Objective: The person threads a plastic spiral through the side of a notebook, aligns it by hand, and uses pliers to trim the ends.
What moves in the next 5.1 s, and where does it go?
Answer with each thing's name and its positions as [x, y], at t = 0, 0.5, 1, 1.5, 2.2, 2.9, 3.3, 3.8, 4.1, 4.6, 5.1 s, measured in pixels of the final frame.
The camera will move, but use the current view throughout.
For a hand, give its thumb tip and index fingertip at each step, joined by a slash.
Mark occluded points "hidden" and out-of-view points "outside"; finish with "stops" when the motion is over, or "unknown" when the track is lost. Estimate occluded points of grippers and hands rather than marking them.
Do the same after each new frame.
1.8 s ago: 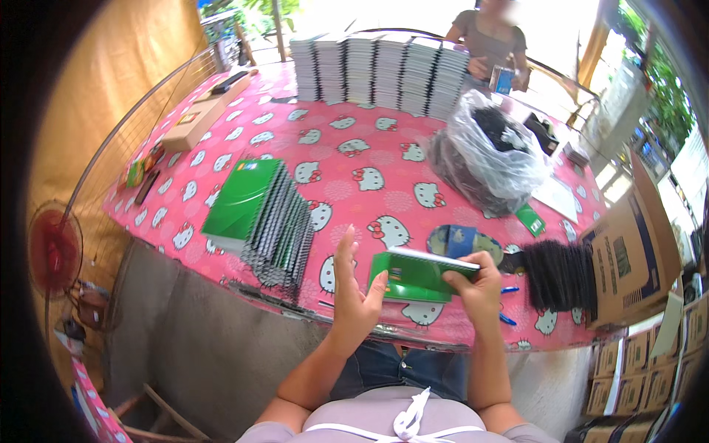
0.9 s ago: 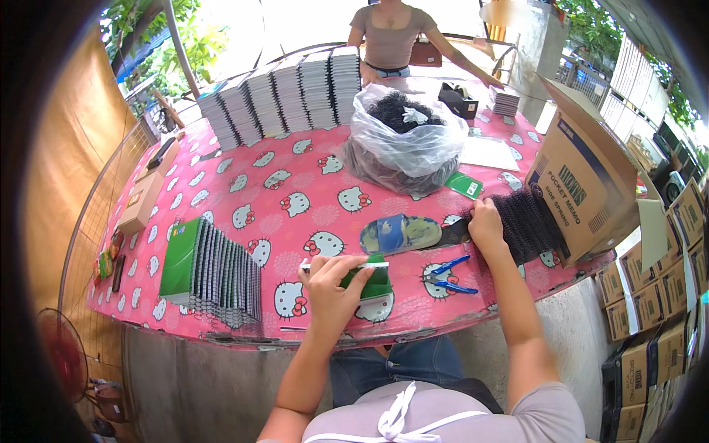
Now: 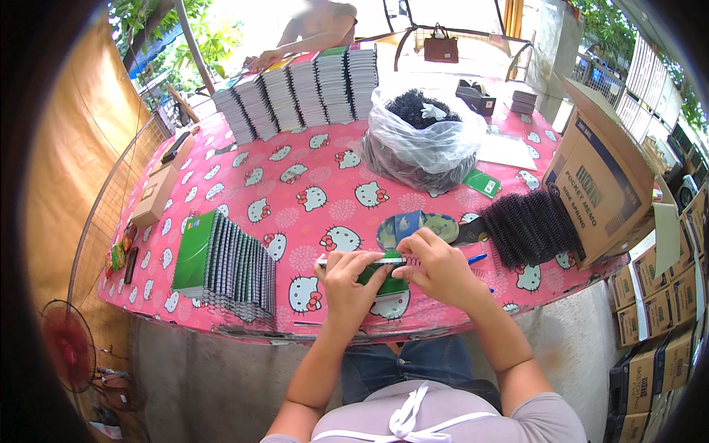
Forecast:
blue slide sandal: [418, 227] [418, 227] [410, 230] [437, 229] [379, 225] [412, 228] stops
blue-handled pliers: [475, 266] [475, 266] [475, 266] [475, 266] [475, 266] [459, 280] [401, 310] [445, 268] [471, 281] stops
green notebook: [371, 267] [369, 268] [371, 264] [377, 262] [372, 265] [368, 274] [374, 271] [224, 248] [199, 249] [191, 251] [191, 251]
green notebook: [393, 284] [393, 284] [393, 284] [393, 284] [393, 284] [393, 284] [393, 284] [393, 284] [393, 284] [381, 260] [370, 268]
black plastic spiral: [412, 261] [399, 263] [429, 263] [424, 263] [391, 258] [383, 277] [388, 272] [183, 232] [176, 247] [169, 256] hidden
left hand: [386, 269]/[379, 257] [383, 269]/[377, 256] [383, 268]/[377, 256] [386, 264]/[374, 247] [344, 260]/[333, 242] [375, 300]/[371, 294] [374, 299]/[376, 292] [161, 285]/[172, 301] [166, 269]/[168, 278] [259, 286]/[221, 265] [379, 262]/[376, 254]
right hand: [399, 264]/[408, 251] [391, 270]/[400, 255] [424, 225]/[426, 212] [433, 254]/[420, 218] [410, 228]/[396, 208] [463, 295]/[465, 273] [411, 328]/[412, 295] [455, 278]/[463, 256] [418, 259]/[427, 245] [397, 262]/[408, 251] [483, 226]/[490, 219]

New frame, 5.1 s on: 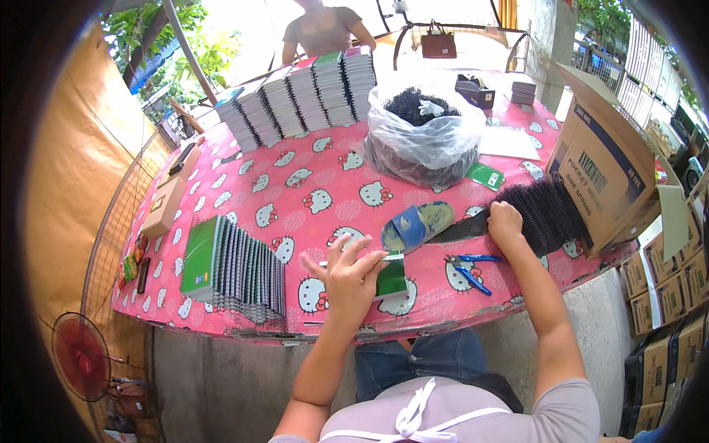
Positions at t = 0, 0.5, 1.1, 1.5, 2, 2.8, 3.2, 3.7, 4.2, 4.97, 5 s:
blue slide sandal: [418, 226] [418, 226] [418, 226] [418, 226] [470, 212] [393, 218] [371, 229] [424, 225] stops
blue-handled pliers: [470, 268] [470, 268] [470, 268] [470, 268] [470, 268] [470, 268] [470, 268] [470, 268] [405, 313] hidden hidden
green notebook: [374, 266] [367, 262] [365, 269] [362, 270] [369, 271] [366, 277] [367, 271] [348, 263] [370, 275] hidden hidden
green notebook: [391, 282] [391, 282] [391, 282] [391, 282] [391, 282] [391, 282] [391, 282] [391, 282] [391, 282] [289, 284] [266, 268]
black plastic spiral: [494, 208] [422, 254] [399, 258] [391, 262] [431, 264] [394, 260] [379, 256] [358, 249] [387, 270] [175, 270] [175, 270]
left hand: [383, 259]/[380, 252] [388, 264]/[379, 252] [386, 267]/[380, 254] [385, 271]/[376, 255] [392, 269]/[376, 254] [358, 265]/[338, 247] [344, 266]/[334, 248] [348, 268]/[337, 261] [380, 298]/[374, 291] [277, 290]/[243, 282] [249, 293]/[212, 287]
right hand: [488, 219]/[495, 212] [420, 261]/[415, 244] [401, 260]/[405, 248] [398, 257]/[400, 252] [438, 232]/[435, 211] [408, 237]/[393, 214] [396, 240]/[379, 213] [451, 255]/[456, 224] [411, 320]/[413, 292] [314, 260]/[276, 242] [290, 245]/[253, 225]

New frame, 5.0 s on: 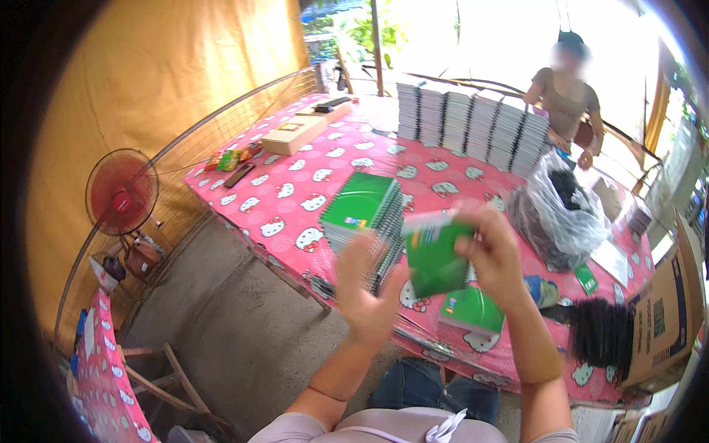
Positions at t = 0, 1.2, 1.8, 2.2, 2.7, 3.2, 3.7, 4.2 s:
blue slide sandal: [539, 291] [539, 291] [539, 291] [539, 291] [539, 291] [539, 291] [526, 294] [556, 290]
green notebook: [439, 253] [486, 302] [500, 301] [493, 300] stops
black plastic spiral: hidden [575, 312] [532, 310] [524, 307] [510, 301] [508, 298] [520, 314] [518, 313]
left hand: [403, 263]/[370, 236] [489, 292]/[484, 288] [491, 296]/[491, 291] [492, 302]/[492, 288] stops
right hand: [462, 246]/[455, 212] [572, 316]/[576, 315] [529, 312]/[533, 301] [520, 311]/[521, 301] [513, 304]/[516, 299] [506, 298]/[516, 295] [525, 289]/[529, 283] [537, 307]/[539, 285]

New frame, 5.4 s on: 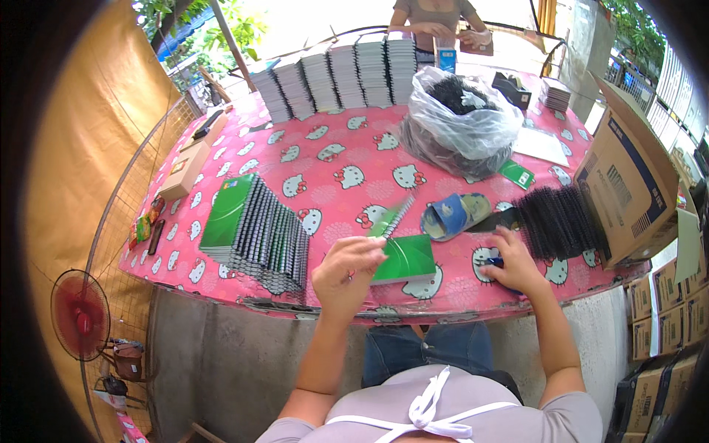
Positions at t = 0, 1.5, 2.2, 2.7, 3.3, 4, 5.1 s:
blue-handled pliers: [493, 262] [479, 251] [508, 262] stops
green notebook: [383, 228] [253, 208] [221, 213] stops
green notebook: [403, 258] [403, 258] [430, 248] [398, 258] [403, 247] [408, 251] [409, 250]
black plastic spiral: [393, 223] [213, 187] [191, 225] [191, 225] hidden hidden hidden
black plastic spiral: hidden hidden hidden hidden [456, 233] [452, 243] [441, 243]
left hand: [382, 256]/[381, 245] [196, 245]/[198, 262] [211, 278]/[180, 273] [355, 264]/[325, 238] [417, 247]/[411, 240] [432, 248]/[422, 240] [427, 252]/[422, 240]
right hand: [484, 267]/[490, 235] [471, 259]/[481, 242] [458, 240]/[465, 231] [448, 230]/[449, 222] [459, 237]/[465, 225] [459, 249]/[453, 232] [435, 244]/[443, 236]

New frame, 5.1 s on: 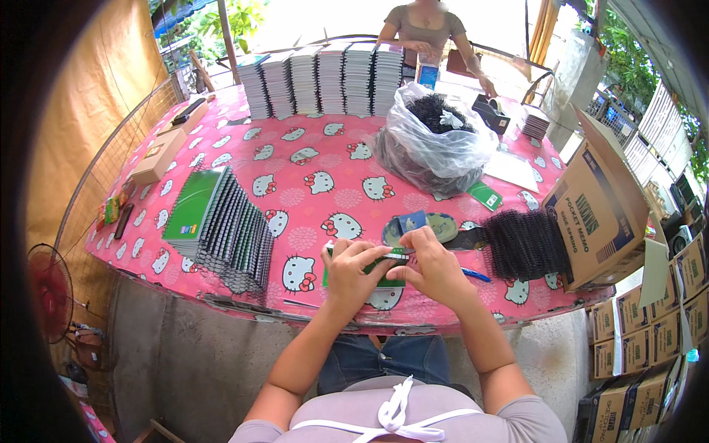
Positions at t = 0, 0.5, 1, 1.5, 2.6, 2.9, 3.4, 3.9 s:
blue slide sandal: [420, 226] [420, 226] [482, 221] [396, 228] [415, 225] stops
blue-handled pliers: [474, 275] [474, 275] [474, 275] [474, 275] [450, 283] [407, 304] [393, 306] [461, 273]
green notebook: [373, 260] [370, 263] [380, 261] [369, 261] [364, 259] [371, 261] [368, 262] [194, 203]
green notebook: [390, 278] [390, 278] [390, 278] [390, 278] [390, 278] [390, 278] [390, 278] [259, 262]
black plastic spiral: [405, 256] [395, 262] [444, 270] [391, 257] [382, 264] [385, 264] [382, 263] [171, 208]
left hand: [390, 263]/[387, 251] [390, 266]/[385, 254] [395, 266]/[383, 249] [358, 254]/[348, 234] [370, 288]/[367, 282] [372, 289]/[370, 282] [366, 285]/[363, 281] [271, 263]/[251, 248]
right hand: [399, 256]/[408, 250] [400, 257]/[403, 257] [440, 241]/[438, 222] [418, 243]/[408, 221] [444, 292]/[456, 269] [406, 318]/[407, 289] [405, 308]/[393, 303] [303, 250]/[268, 223]

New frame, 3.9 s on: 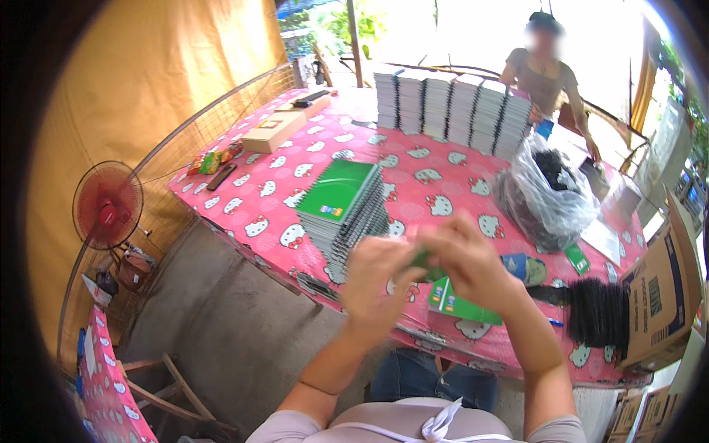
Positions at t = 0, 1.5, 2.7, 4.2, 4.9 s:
green notebook: [427, 264] [467, 290] [481, 290] [475, 294] [476, 293]
black plastic spiral: hidden hidden [516, 297] [511, 306] [502, 301]
left hand: [409, 267]/[397, 247] [451, 294]/[450, 259] [486, 297]/[478, 287] [476, 300]/[473, 288] [485, 299]/[480, 278]
right hand: [439, 264]/[421, 230] [475, 300]/[486, 293] [512, 301]/[516, 289] [526, 273]/[525, 269] [523, 290]/[526, 274]

